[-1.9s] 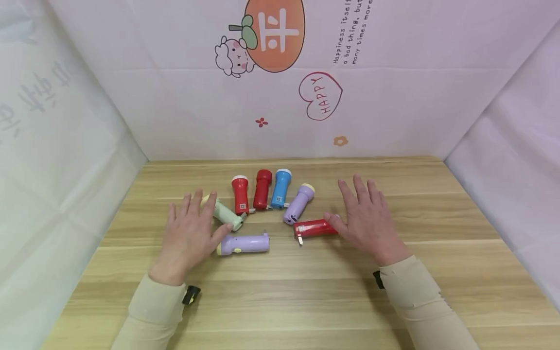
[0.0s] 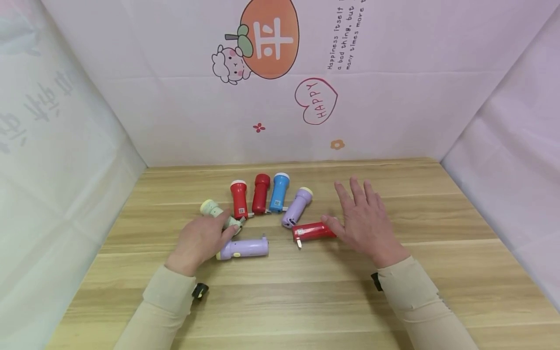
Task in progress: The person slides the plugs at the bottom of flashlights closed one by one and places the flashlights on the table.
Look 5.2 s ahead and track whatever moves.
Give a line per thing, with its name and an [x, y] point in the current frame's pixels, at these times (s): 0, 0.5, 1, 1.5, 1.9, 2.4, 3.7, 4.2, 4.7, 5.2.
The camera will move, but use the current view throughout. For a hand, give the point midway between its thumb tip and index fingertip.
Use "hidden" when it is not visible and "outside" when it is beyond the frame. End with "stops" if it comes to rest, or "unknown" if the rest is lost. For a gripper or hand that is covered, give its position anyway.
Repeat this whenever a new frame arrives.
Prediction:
left hand: [240, 221] [241, 220] [240, 218] [238, 219] [235, 220] [233, 219] [224, 212] [224, 209] [226, 205] [228, 204]

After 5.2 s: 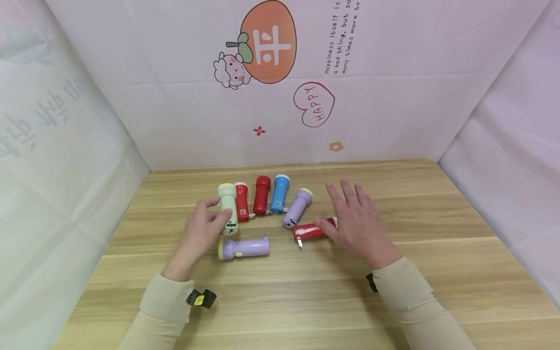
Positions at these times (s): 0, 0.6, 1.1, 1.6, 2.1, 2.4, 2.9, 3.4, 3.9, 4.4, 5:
pale green flashlight: [228, 209] [240, 208] [246, 206] [249, 206] [253, 207] [255, 207] [259, 206] stops
left hand: [230, 204] [246, 208] [252, 206] [257, 206] [262, 208] [264, 207] [268, 205] [269, 205] stops
right hand: [328, 203] [325, 204] [321, 203] [317, 205] [309, 210] [305, 211] [298, 216] [290, 221] [286, 231] stops

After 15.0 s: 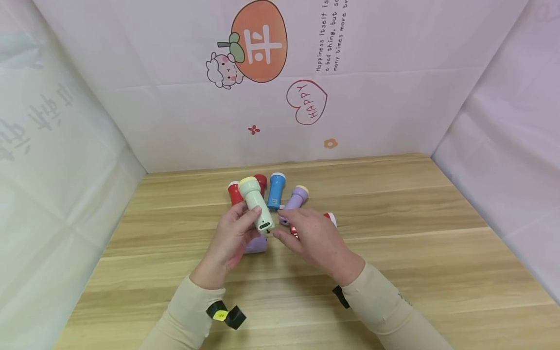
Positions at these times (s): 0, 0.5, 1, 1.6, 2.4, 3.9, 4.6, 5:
pale green flashlight: [256, 204] [253, 205] [244, 204] [233, 205] [218, 203] [194, 210] stops
left hand: [265, 205] [260, 204] [251, 202] [239, 202] [225, 200] [200, 209] [201, 219] [200, 220]
right hand: [281, 226] [286, 222] [295, 216] [305, 211] [315, 209] [323, 209] [326, 212] unknown

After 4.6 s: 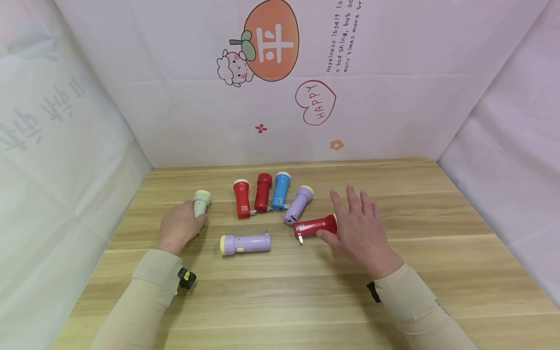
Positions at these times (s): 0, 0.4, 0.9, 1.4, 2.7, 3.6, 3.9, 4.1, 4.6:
left hand: [206, 215] [205, 216] [204, 216] [202, 216] [203, 215] [203, 215] [203, 213] [206, 206] [232, 203]

